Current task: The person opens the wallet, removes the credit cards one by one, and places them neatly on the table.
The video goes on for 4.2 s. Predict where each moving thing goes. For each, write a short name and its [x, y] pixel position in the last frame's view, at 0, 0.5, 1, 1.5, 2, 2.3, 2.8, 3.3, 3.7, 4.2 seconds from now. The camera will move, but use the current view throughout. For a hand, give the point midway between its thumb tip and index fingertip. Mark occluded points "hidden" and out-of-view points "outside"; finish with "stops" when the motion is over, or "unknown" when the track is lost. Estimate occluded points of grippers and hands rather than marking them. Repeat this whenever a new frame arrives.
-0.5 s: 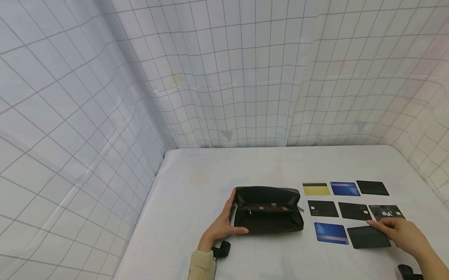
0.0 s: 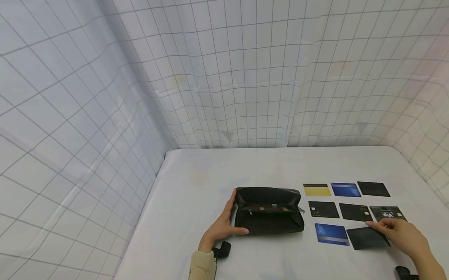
right hand: [364, 226] [365, 227] [364, 227] [364, 227] [365, 228] [366, 228] [366, 226] [326, 205] [288, 210] [278, 213]

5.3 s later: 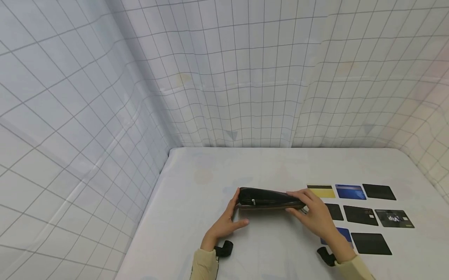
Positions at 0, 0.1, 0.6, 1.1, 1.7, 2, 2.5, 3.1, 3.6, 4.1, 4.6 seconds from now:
brown zip wallet: [272, 200] [271, 199] [271, 199] [271, 201] [272, 203] [272, 203] [269, 202] [268, 207] [268, 209] [268, 209] hidden
right hand: [280, 202] [280, 201] [279, 199] [279, 200] [283, 205] [286, 205] [288, 205] [286, 210] stops

